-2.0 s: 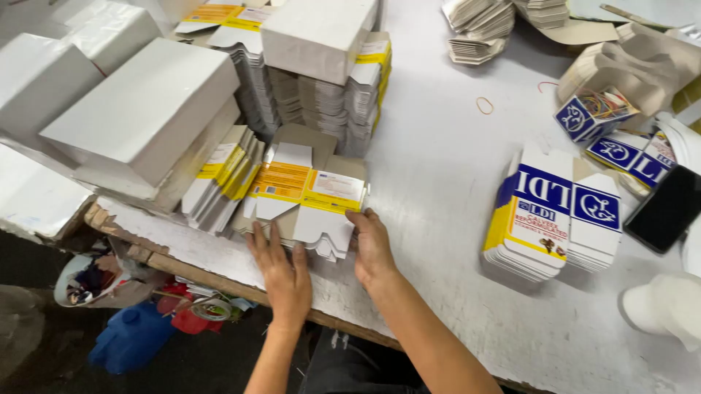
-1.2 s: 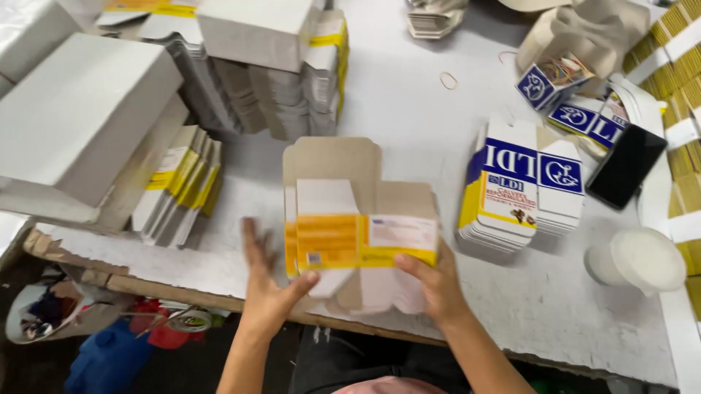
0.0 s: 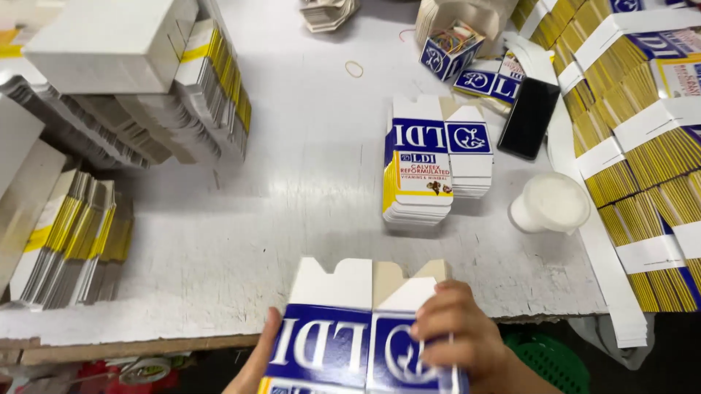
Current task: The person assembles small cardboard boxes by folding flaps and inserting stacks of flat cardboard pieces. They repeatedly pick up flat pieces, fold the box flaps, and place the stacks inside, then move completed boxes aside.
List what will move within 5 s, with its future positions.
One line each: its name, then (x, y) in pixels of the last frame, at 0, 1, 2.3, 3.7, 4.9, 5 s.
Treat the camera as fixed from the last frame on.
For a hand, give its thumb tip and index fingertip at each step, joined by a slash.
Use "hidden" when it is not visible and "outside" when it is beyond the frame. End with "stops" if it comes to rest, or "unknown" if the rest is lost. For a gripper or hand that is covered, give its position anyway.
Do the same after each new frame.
stack of flat LDI cartons: (367, 334) (308, 249) (343, 246) (466, 148) (460, 142) (458, 142)
left hand: (292, 348)/(310, 341) (254, 257)/(263, 254) (309, 279)/(271, 239) (441, 124)/(427, 137) (432, 125)/(414, 131) (430, 126)/(416, 131)
right hand: (418, 376)/(430, 349) (518, 133)/(576, 131) (385, 276)/(384, 252) (500, 134)/(493, 132) (497, 130)/(489, 135) (496, 130)/(490, 134)

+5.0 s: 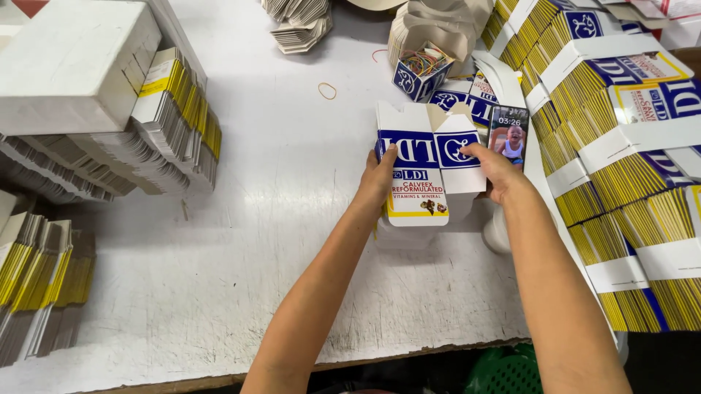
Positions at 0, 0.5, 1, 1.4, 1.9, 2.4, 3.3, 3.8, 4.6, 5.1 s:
stack of flat LDI cartons: (425, 162) (423, 162) (422, 161) (421, 161) (420, 161) (421, 161) (421, 160) (420, 160) (389, 165) (418, 154)
single flat LDI carton: hidden hidden hidden hidden hidden hidden hidden hidden (453, 149) (318, 338)
left hand: (393, 148)/(382, 151) (391, 147)/(379, 150) (389, 146)/(380, 148) (388, 146)/(376, 148) (388, 146)/(378, 148) (389, 147)/(374, 150) (388, 147)/(375, 149) (388, 146)/(375, 149) (379, 145)/(357, 153) (258, 309)/(280, 266)
right hand: (462, 149)/(457, 153) (460, 148)/(455, 152) (458, 148)/(453, 152) (457, 147)/(454, 150) (458, 148)/(454, 150) (458, 148)/(454, 151) (457, 147)/(454, 150) (457, 148)/(454, 151) (493, 135)/(493, 131) (386, 306)/(414, 237)

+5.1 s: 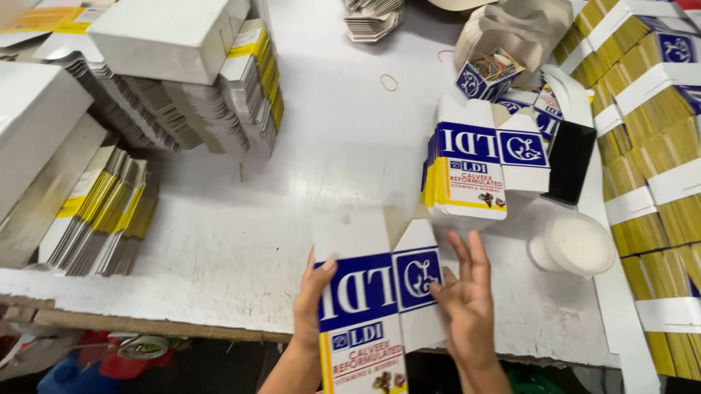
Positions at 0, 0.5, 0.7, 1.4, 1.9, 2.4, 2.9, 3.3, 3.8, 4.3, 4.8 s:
stack of flat LDI cartons: (482, 159) (482, 159) (482, 159) (482, 159) (482, 159) (482, 159) (482, 159) (482, 159) (505, 209) (495, 168) (526, 165)
single flat LDI carton: (375, 301) (378, 338) (366, 342) (406, 263) (489, 162) (480, 174) (482, 169) (484, 167) (470, 173) (339, 191) (338, 190)
left hand: (335, 264)/(348, 235) (351, 303)/(371, 310) (336, 298)/(343, 309) (349, 220)/(368, 235) (457, 145)/(431, 122) (462, 168)/(446, 160) (468, 168)/(436, 139) (467, 162)/(446, 152) (442, 157)/(436, 139) (326, 179)/(299, 148) (481, 146)/(460, 157)
right hand: (436, 286)/(469, 232) (443, 345)/(434, 274) (421, 339)/(415, 321) (472, 262)/(514, 198) (544, 142)/(601, 98) (527, 153)/(518, 164) (506, 165)/(511, 138) (517, 156)/(515, 157) (525, 149)/(517, 155) (527, 152)/(519, 163) (546, 151)/(525, 157)

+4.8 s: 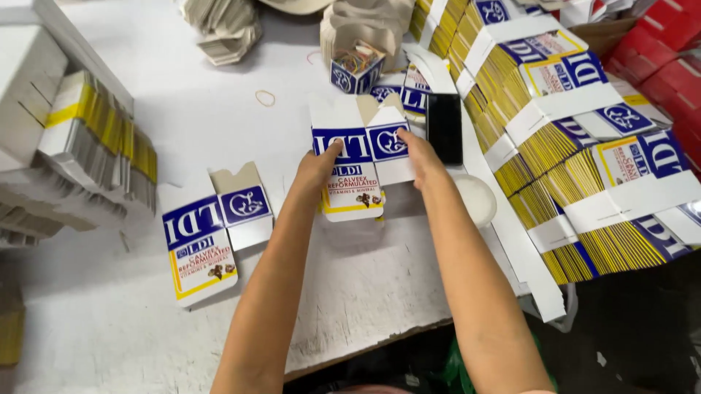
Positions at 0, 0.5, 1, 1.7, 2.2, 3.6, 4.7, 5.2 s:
stack of flat LDI cartons: (357, 159) (341, 200) (328, 216) (263, 297) (292, 281) (281, 288) (401, 341) (355, 352)
stack of flat LDI cartons: (356, 230) (349, 266) hidden hidden hidden hidden hidden hidden
left hand: (338, 145)/(331, 159) (334, 190)/(318, 190) (315, 291)/(271, 249) outside/(144, 265) (305, 331)/(241, 244) (300, 317)/(269, 251) unknown
right hand: (398, 132)/(387, 142) (387, 162)/(377, 164) (391, 250)/(375, 206) (339, 298)/(325, 209) (383, 315)/(340, 196) (328, 321)/(268, 195) (410, 379)/(412, 366) unknown

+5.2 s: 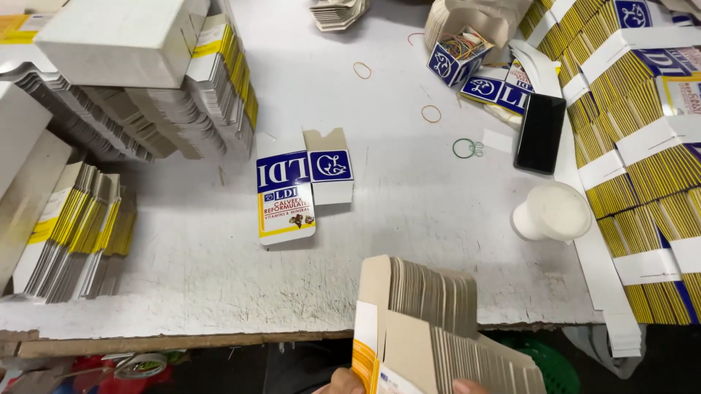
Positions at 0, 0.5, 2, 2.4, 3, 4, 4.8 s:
stack of flat LDI cartons: (432, 325) (385, 323) (336, 246) (468, 209) outside outside outside

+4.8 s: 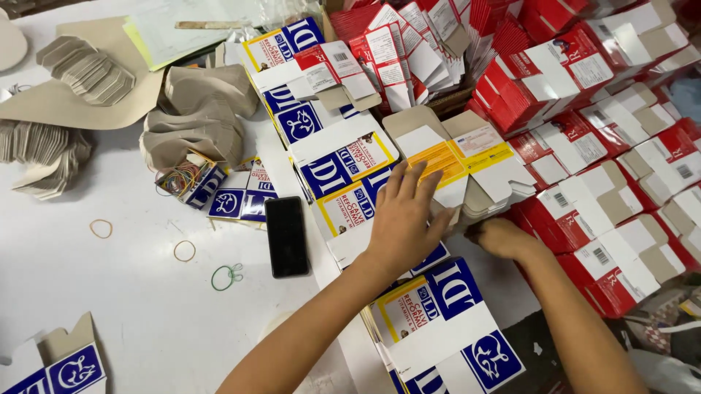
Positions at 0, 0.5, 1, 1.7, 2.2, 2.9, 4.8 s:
stack of flat LDI cartons: (460, 164) (468, 147) hidden hidden hidden hidden hidden
left hand: (451, 215)/(438, 173) outside/(207, 363) outside outside outside outside unknown
right hand: (470, 237)/(468, 235) (502, 241)/(505, 238) (303, 294)/(295, 271) outside outside outside (8, 325)/(34, 270)

